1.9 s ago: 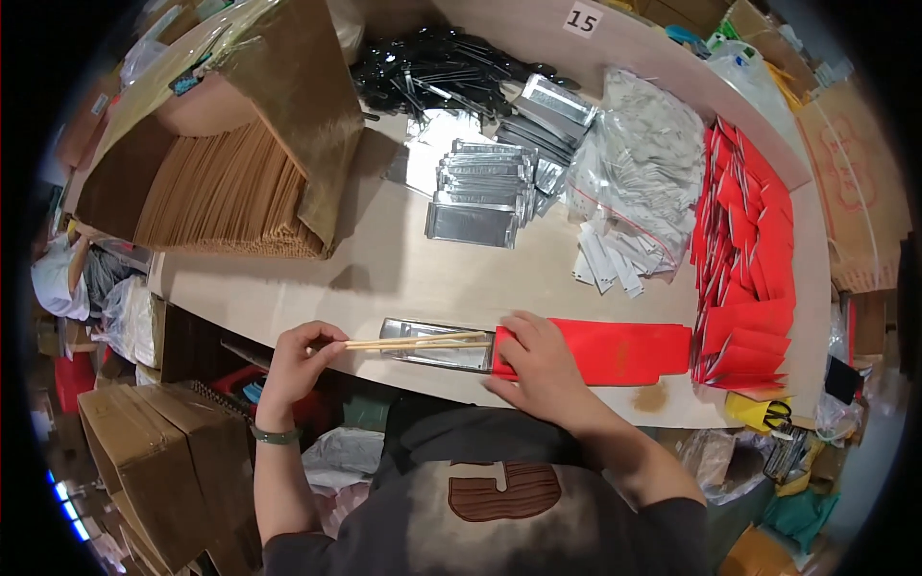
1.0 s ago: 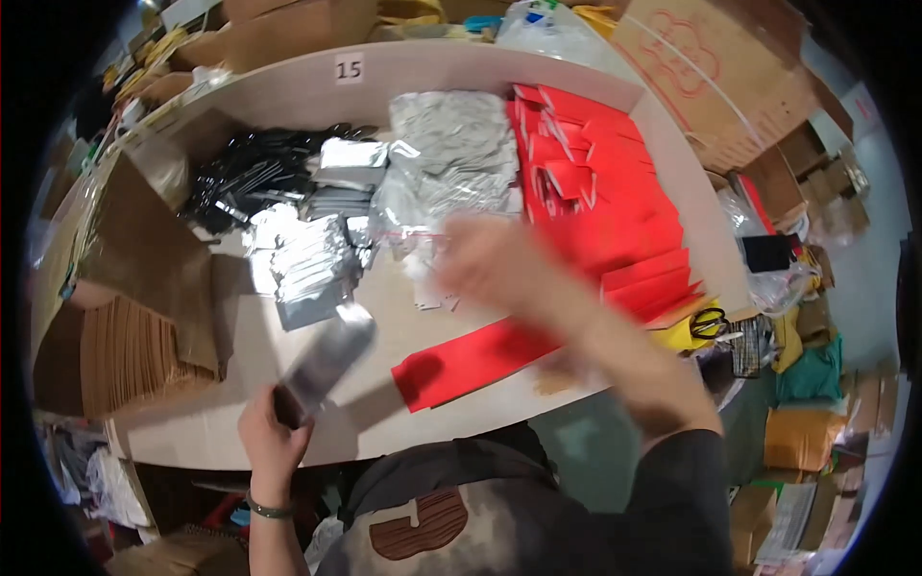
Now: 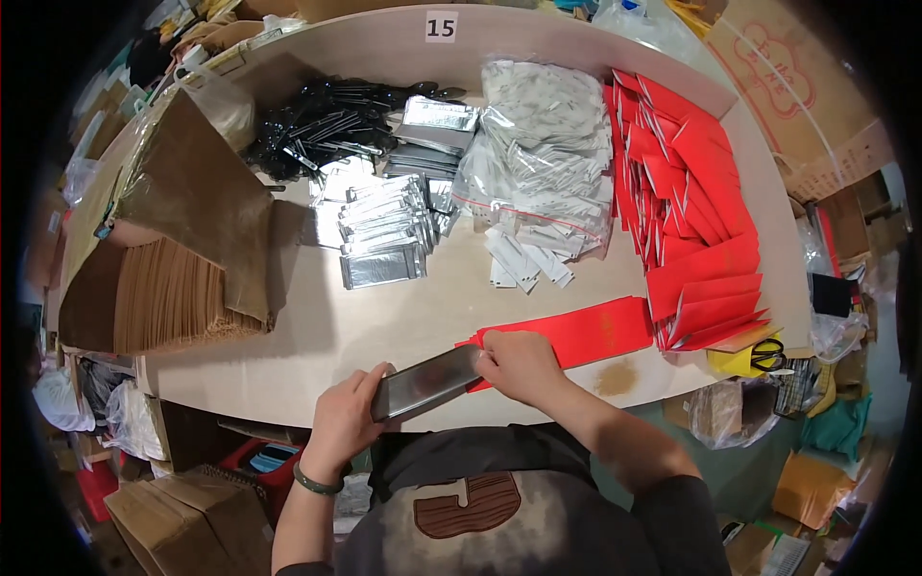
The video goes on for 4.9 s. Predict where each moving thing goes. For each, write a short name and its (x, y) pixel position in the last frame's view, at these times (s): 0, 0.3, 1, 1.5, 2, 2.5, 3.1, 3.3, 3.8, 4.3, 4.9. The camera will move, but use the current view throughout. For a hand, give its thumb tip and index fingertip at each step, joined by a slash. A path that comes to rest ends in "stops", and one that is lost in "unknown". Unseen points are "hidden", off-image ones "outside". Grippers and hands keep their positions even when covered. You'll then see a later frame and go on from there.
metal scoop: (428, 384) (422, 367) (364, 391) (364, 391) (364, 391) (364, 391) (392, 320) (441, 359) (436, 354) (402, 386) (373, 398)
red paper sleeve: (565, 337) (562, 338) (525, 354) (525, 354) (525, 354) (513, 364) hidden hidden hidden hidden hidden
red paper sleeve: hidden hidden hidden hidden hidden hidden (543, 349) (543, 349) (562, 335) (524, 358) (524, 358)
pair of wooden chopsticks: hidden hidden hidden hidden (227, 341) (411, 372) hidden hidden hidden hidden hidden
silver foil packet: (382, 266) (382, 266) (382, 266) (378, 264) (361, 372) hidden hidden hidden hidden hidden hidden
small white packet: hidden hidden (537, 253) (392, 287) (365, 366) hidden hidden hidden hidden hidden hidden
small white packet: hidden hidden hidden hidden hidden hidden hidden hidden hidden (525, 253) (367, 270)
left hand: (382, 421)/(385, 370) (391, 416)/(380, 364) (202, 310)/(192, 299) (222, 297)/(220, 291) (237, 384)/(244, 378) (387, 380)/(381, 368) (380, 377)/(359, 360) (442, 417)/(426, 383) (414, 401)/(396, 358) (373, 387)/(360, 343) (216, 312)/(217, 303)
right hand: (483, 357)/(495, 355) (482, 355)/(495, 353) (537, 260)/(542, 251) (410, 281)/(408, 276) (391, 360)/(381, 348) (443, 400)/(449, 376) (552, 260)/(562, 257) (572, 344)/(567, 303) (479, 362)/(501, 358) (510, 274)/(515, 270) (408, 289)/(400, 281)

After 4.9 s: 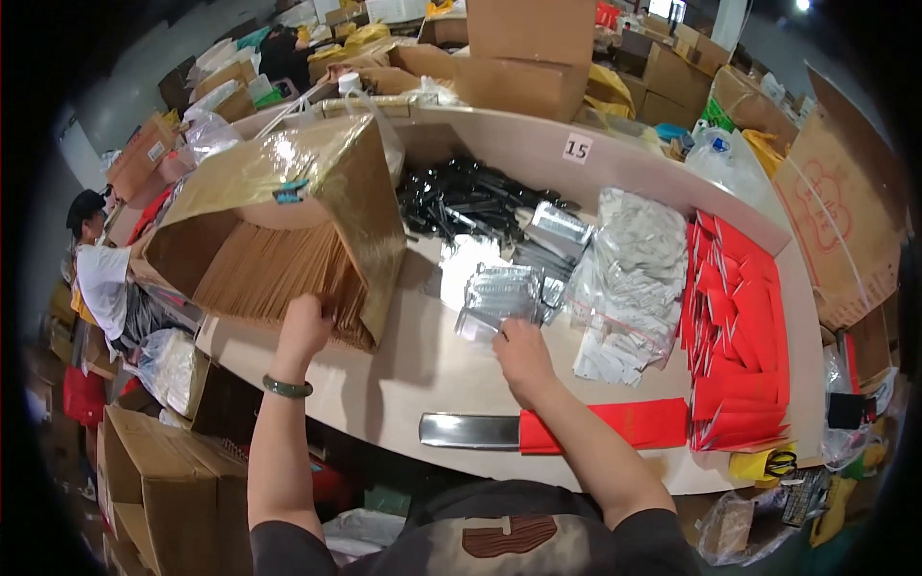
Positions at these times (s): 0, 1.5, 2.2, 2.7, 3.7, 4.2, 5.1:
metal scoop: (473, 432) (473, 432) (479, 372) (516, 408) (473, 437) stops
red paper sleeve: (598, 428) (578, 424) hidden hidden hidden hidden hidden
red paper sleeve: hidden hidden (611, 420) (617, 421) (592, 429) stops
pair of wooden chopsticks: hidden hidden hidden hidden hidden (305, 319) (416, 356)
silver foil packet: (487, 325) (478, 435) hidden hidden hidden hidden hidden
silver foil packet: hidden hidden hidden (494, 318) (494, 318) (481, 315) (480, 331)
left hand: (324, 313)/(326, 306) (449, 432)/(452, 422) (460, 427)/(445, 410) (490, 452)/(484, 424) (322, 291)/(325, 288) (318, 374)/(324, 371) (391, 415)/(394, 407)
right hand: (501, 356)/(497, 347) (511, 457)/(520, 437) (648, 346)/(657, 337) (547, 437)/(560, 432) (529, 341)/(528, 334) (505, 338)/(503, 329) (500, 352)/(501, 346)

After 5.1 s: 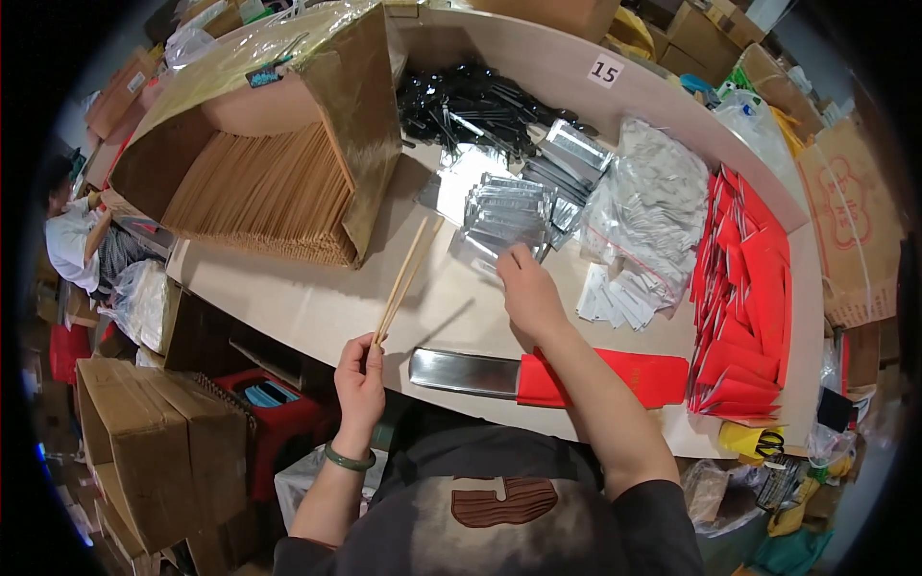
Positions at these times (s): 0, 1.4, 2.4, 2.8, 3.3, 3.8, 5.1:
metal scoop: (465, 374) (478, 323) (489, 371) (459, 363) (459, 363) (459, 363) (453, 346)
red paper sleeve: hidden (617, 386) (623, 377) (595, 381) (595, 381) (603, 368) (622, 386)
silver foil packet: hidden hidden (497, 252) (497, 252) (492, 253) (452, 352) hidden
small white packet: hidden hidden hidden (605, 298) (480, 247) (450, 355) hidden
left hand: (376, 347)/(379, 337) (468, 376)/(457, 353) (453, 396)/(465, 344) (441, 341)/(455, 299) (316, 219)/(317, 213) (301, 197)/(305, 184) (487, 387)/(483, 336)
right hand: (501, 281)/(502, 275) (636, 348)/(645, 327) (543, 369)/(551, 370) (591, 318)/(597, 316) (492, 278)/(491, 268) (480, 360)/(473, 343) (491, 385)/(500, 365)

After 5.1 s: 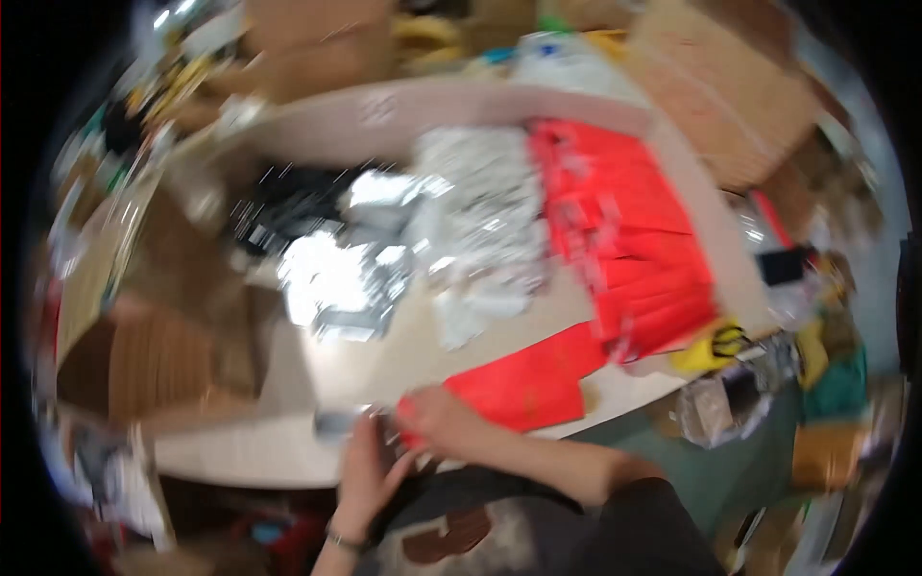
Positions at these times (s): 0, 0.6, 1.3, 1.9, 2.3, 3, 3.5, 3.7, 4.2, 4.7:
metal scoop: (360, 426) (505, 412) (388, 437) (367, 429) (367, 429) (367, 429) (292, 338) (341, 364) (457, 251) (551, 255)
red paper sleeve: (504, 396) (634, 262) (634, 262) hidden hidden hidden hidden hidden hidden hidden
red paper sleeve: hidden (528, 368) (479, 406) (479, 406) (479, 406) (494, 408) (608, 222) (625, 187) (613, 232) hidden
silver foil packet: hidden (345, 328) (345, 328) (350, 393) (355, 435) hidden hidden hidden hidden hidden
left hand: (404, 448)/(370, 410) (475, 461)/(461, 432) (382, 451)/(368, 403) (230, 372)/(231, 380) (209, 372)/(213, 368) (391, 437)/(386, 417) (301, 383)/(280, 356) (343, 411)/(327, 406) (481, 302)/(470, 268) (557, 222)/(564, 210)
right hand: (409, 444)/(404, 424) (479, 427)/(473, 400) (442, 357)/(444, 357) (383, 317)/(381, 307) (403, 396)/(396, 392) (418, 445)/(414, 424) (525, 216)/(542, 223) (612, 174)/(624, 185) (628, 177)/(629, 178) (619, 274)/(634, 243)

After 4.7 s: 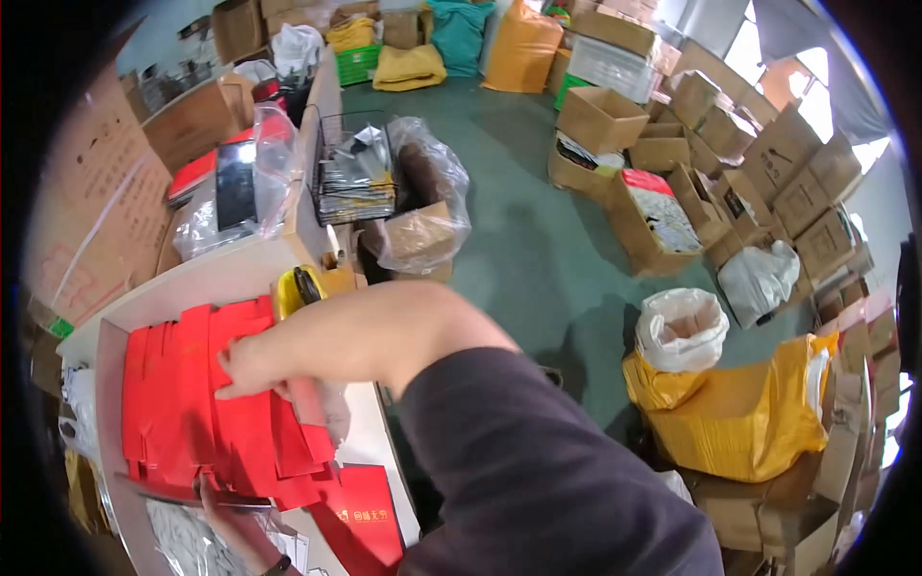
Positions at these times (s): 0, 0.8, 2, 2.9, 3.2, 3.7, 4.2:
metal scoop: (238, 503) hidden outside outside stops
red paper sleeve: (360, 521) (360, 521) (355, 556) outside outside outside (377, 565)
left hand: (207, 497)/(196, 481) outside outside outside outside outside outside
right hand: (243, 407)/(213, 378) (275, 531)/(255, 533) outside/(395, 572) (328, 567)/(323, 575) outside outside outside

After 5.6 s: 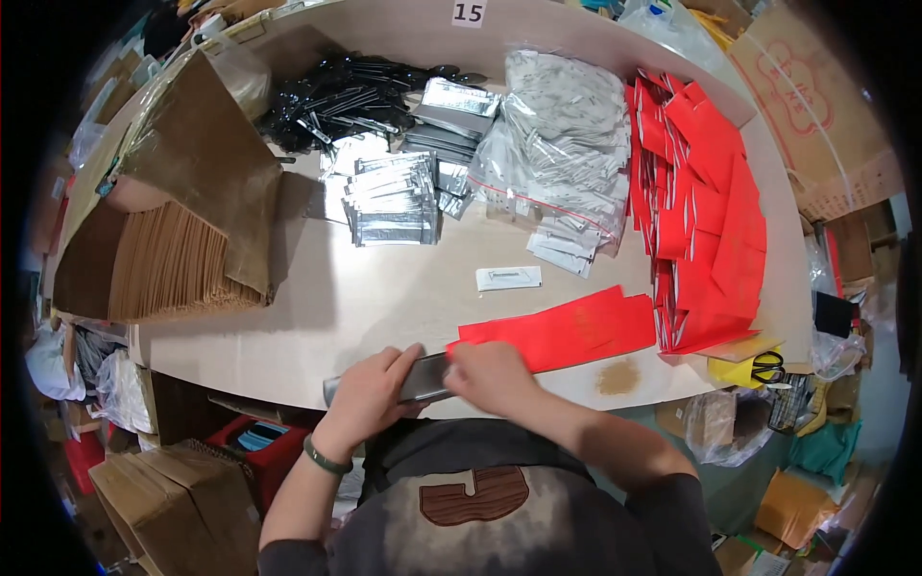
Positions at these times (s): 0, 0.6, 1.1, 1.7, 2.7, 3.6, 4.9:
metal scoop: (411, 380) (389, 372) (389, 372) (389, 372) (476, 344) (387, 369) (387, 369)
red paper sleeve: hidden hidden hidden hidden (555, 340) (524, 343) (525, 350)
pair of wooden chopsticks: hidden hidden (157, 270) (381, 379) hidden hidden hidden
silver foil packet: (395, 230) (395, 230) (388, 222) (394, 370) hidden hidden hidden
silver foil packet: hidden hidden hidden (391, 232) (391, 232) (391, 232) (413, 350)
small white packet: hidden (511, 266) (406, 250) (416, 384) hidden hidden hidden
small white packet: (509, 278) (509, 278) (509, 278) (509, 278) (509, 278) (452, 245) hidden
left hand: (415, 409)/(416, 350) (209, 265)/(210, 258) (190, 330)/(189, 321) (334, 389)/(331, 387) (461, 402)/(446, 377) (362, 362)/(351, 316) (390, 360)/(385, 347)
right hand: (454, 366)/(467, 365) (517, 279)/(521, 267) (418, 244)/(416, 240) (462, 393)/(463, 371) (553, 376)/(551, 334) (468, 269)/(469, 263) (445, 389)/(449, 361)

